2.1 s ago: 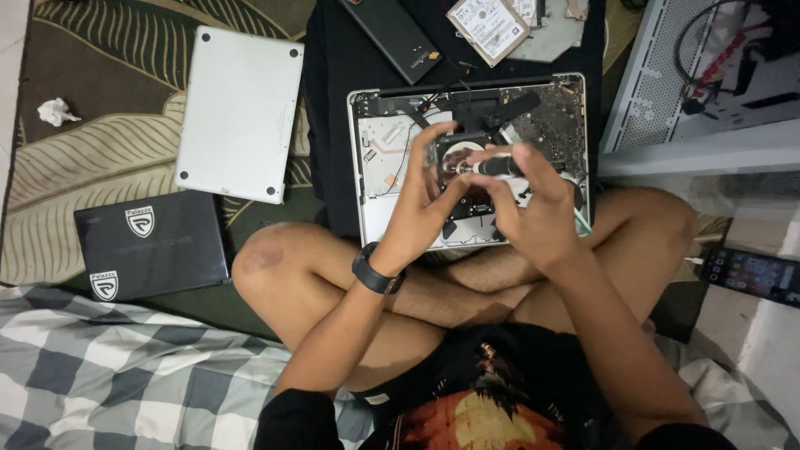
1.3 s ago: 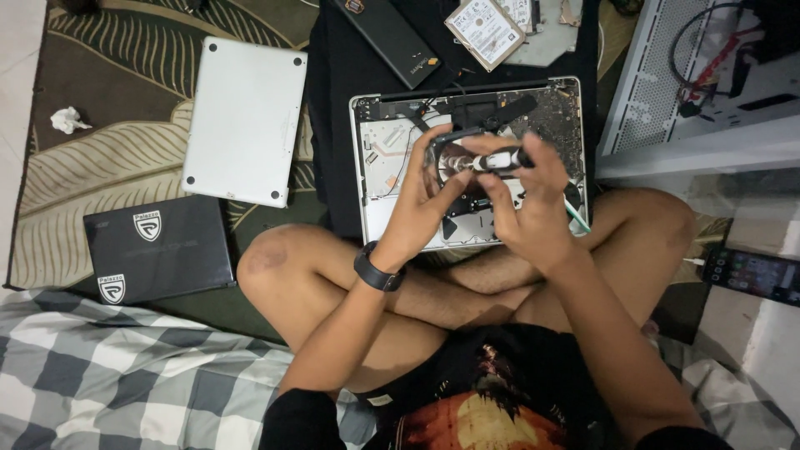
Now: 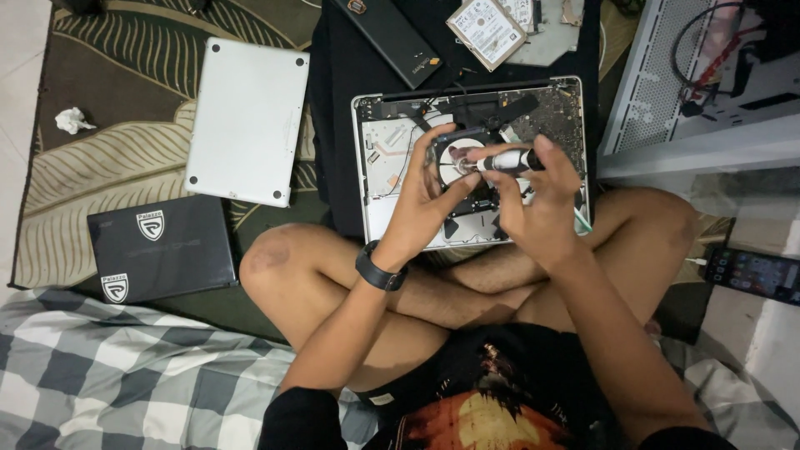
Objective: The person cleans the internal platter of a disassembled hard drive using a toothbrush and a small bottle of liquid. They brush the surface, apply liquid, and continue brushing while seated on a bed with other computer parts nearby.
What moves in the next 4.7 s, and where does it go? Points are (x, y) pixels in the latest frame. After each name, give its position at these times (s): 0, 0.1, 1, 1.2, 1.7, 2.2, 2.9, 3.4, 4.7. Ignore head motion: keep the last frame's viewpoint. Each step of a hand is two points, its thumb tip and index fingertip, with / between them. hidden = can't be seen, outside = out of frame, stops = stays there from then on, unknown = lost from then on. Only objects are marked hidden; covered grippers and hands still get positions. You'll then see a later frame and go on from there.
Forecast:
open hard drive with exposed platter: (464, 166) (466, 169) (470, 163) (476, 162) (478, 165) (479, 167) (477, 165) (477, 164) (484, 167)
black and silver screwdriver: (508, 161) (505, 165) (516, 176) (519, 182) (515, 175) (511, 177) (504, 178) (514, 170) (525, 180)
left hand: (467, 177)/(448, 123) (475, 181)/(457, 125) (465, 177)/(437, 146) (483, 170)/(471, 140) (477, 171)/(475, 162) (475, 177)/(471, 168) (463, 172)/(464, 168) (469, 170)/(470, 171) (471, 178)/(472, 173)
right hand: (493, 171)/(543, 134) (485, 176)/(547, 130) (490, 182)/(561, 154) (495, 182)/(559, 168) (489, 180)/(544, 160) (488, 180)/(529, 165) (485, 181)/(514, 173) (492, 176)/(557, 157) (496, 180)/(570, 172)

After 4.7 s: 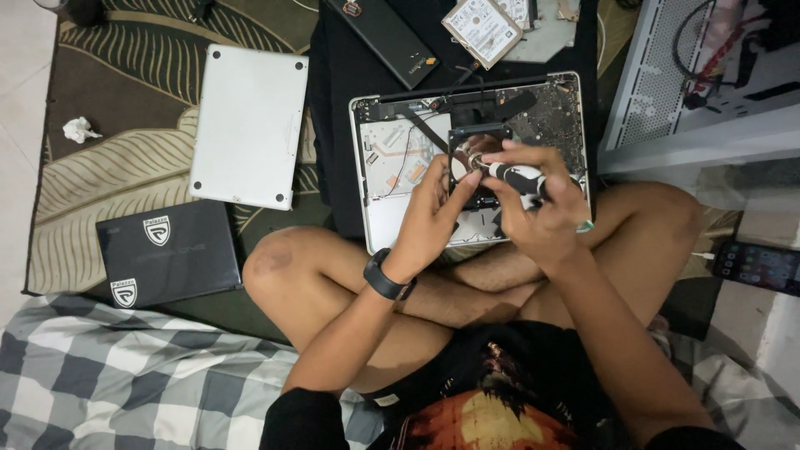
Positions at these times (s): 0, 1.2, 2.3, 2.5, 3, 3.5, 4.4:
right hand: (490, 177)/(558, 167) (487, 178)/(558, 163) (479, 181)/(546, 172) (486, 182)/(542, 171) (483, 177)/(539, 175) (489, 179)/(552, 169) (490, 177)/(554, 166)

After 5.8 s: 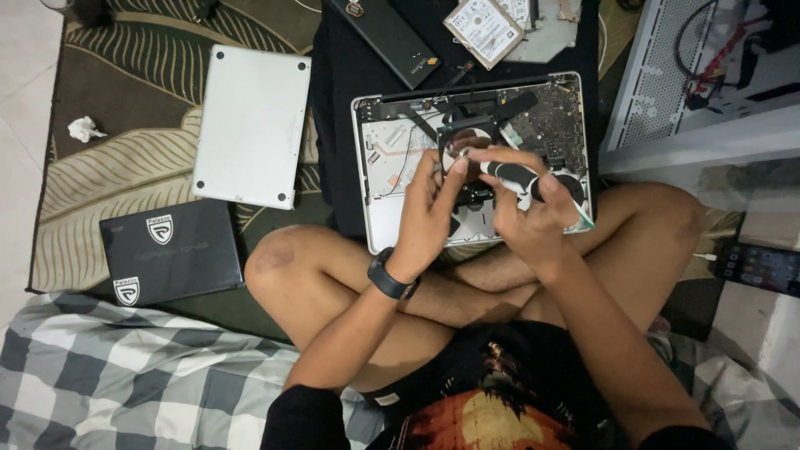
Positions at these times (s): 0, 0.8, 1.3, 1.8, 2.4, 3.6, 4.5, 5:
open hard drive with exposed platter: (469, 160) (463, 156) (452, 155) (441, 151) (452, 163) (462, 168) (454, 164) (455, 164)
black and silver screwdriver: (512, 175) (590, 174) (537, 196) (479, 220) stops
green and white toothbrush: (554, 183) (554, 183) (554, 183) (554, 183) (551, 175) (481, 207) stops
left hand: (457, 164)/(460, 172) (453, 156)/(448, 174) (455, 161)/(452, 149) (425, 148)/(430, 152) (422, 139)/(451, 121) (403, 160)/(427, 144) (397, 156)/(422, 138) (394, 158)/(424, 137)
right hand: (485, 172)/(556, 160) (565, 176)/(642, 226) (548, 215)/(535, 191) (496, 227)/(494, 212) (579, 194)/(586, 195) (528, 220)/(524, 206) (519, 229)/(515, 229) (513, 233)/(507, 226)

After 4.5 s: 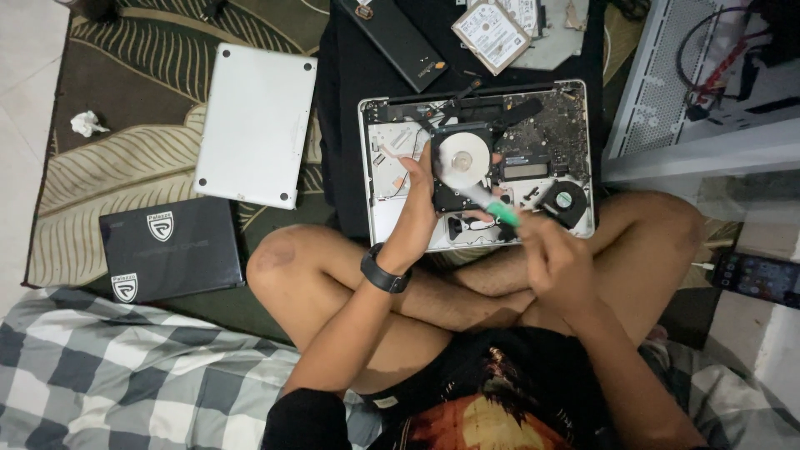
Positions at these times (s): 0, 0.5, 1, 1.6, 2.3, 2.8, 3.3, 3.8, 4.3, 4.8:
open hard drive with exposed platter: (461, 166) (462, 167) (464, 166) (462, 165) (463, 167) (453, 167) (466, 183) stops
green and white toothbrush: (495, 209) (492, 213) (499, 208) (501, 201) (506, 202) (571, 211) (647, 267) (645, 267) (636, 260) (633, 254)
left hand: (406, 157)/(429, 140) (404, 159)/(431, 139) (403, 158)/(436, 138) (399, 151)/(438, 128) (399, 154)/(431, 138) (470, 171)/(448, 120) (485, 198)/(465, 163) (484, 200)/(467, 159) (476, 200)/(464, 154) (482, 192)/(470, 160)
right hand: (523, 232)/(519, 233) (517, 236)/(511, 229) (525, 234)/(520, 232) (522, 227)/(516, 220) (529, 230)/(524, 226) (585, 234)/(586, 220) (650, 292)/(651, 278) (641, 289)/(639, 274) (634, 283)/(637, 272) (635, 280)/(636, 269)

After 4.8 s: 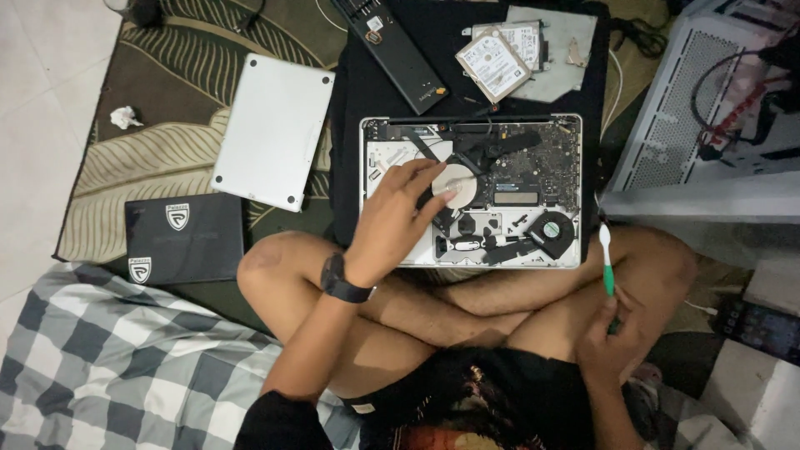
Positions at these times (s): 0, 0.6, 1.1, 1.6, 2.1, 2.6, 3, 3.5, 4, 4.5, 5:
green and white toothbrush: (609, 274) (617, 272) (615, 271) (608, 269) (613, 271) (609, 271) (608, 271) (615, 275) (582, 227) (512, 202) (514, 188)
small yellowish bottle: (372, 37) (372, 37) (372, 37) (372, 37) (372, 37) (372, 37) (372, 37) (364, 47) (347, 56) (358, 55) (349, 50)
left hand: (451, 196)/(446, 165) (318, 70)/(328, 68) (326, 70)/(335, 61) (315, 73)/(327, 64) (312, 73)/(324, 63) (323, 64)/(321, 51) (366, 48)/(360, 26) (361, 45)/(360, 47) (342, 64)/(347, 62) (353, 59)/(360, 63) (343, 53)/(353, 57)
right hand: (614, 302)/(618, 292) (620, 302)/(608, 298) (619, 300)/(611, 295) (613, 300)/(602, 298) (617, 301)/(607, 295) (615, 297)/(597, 313) (617, 294)/(597, 317) (620, 303)/(609, 301) (618, 236)/(608, 233) (535, 188)/(532, 172) (441, 194)/(477, 144)

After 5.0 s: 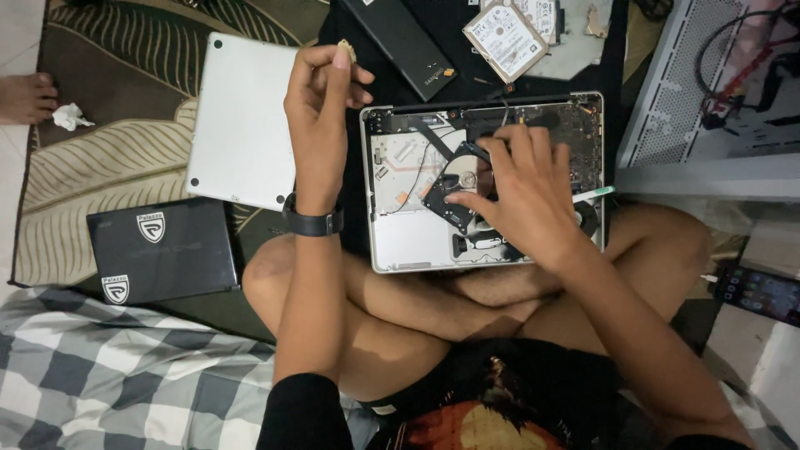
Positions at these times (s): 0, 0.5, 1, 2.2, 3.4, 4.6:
open hard drive with exposed platter: (461, 188) (472, 188) (624, 146) (523, 160) (463, 195) (461, 195)
small yellowish bottle: (346, 51) (344, 47) (343, 43) (505, 200) (454, 221) (453, 216)
hard drive cover with white label: (505, 39) (505, 39) (505, 39) (505, 39) outside outside
left hand: (342, 58)/(352, 60) (340, 52)/(348, 56) (340, 49)/(349, 51) (497, 202)/(509, 200) (445, 218)/(459, 216) (442, 214)/(458, 210)
right hand: (450, 199)/(486, 143) (458, 194)/(488, 155) (643, 134)/(689, 102) (536, 161)/(554, 122) outside outside

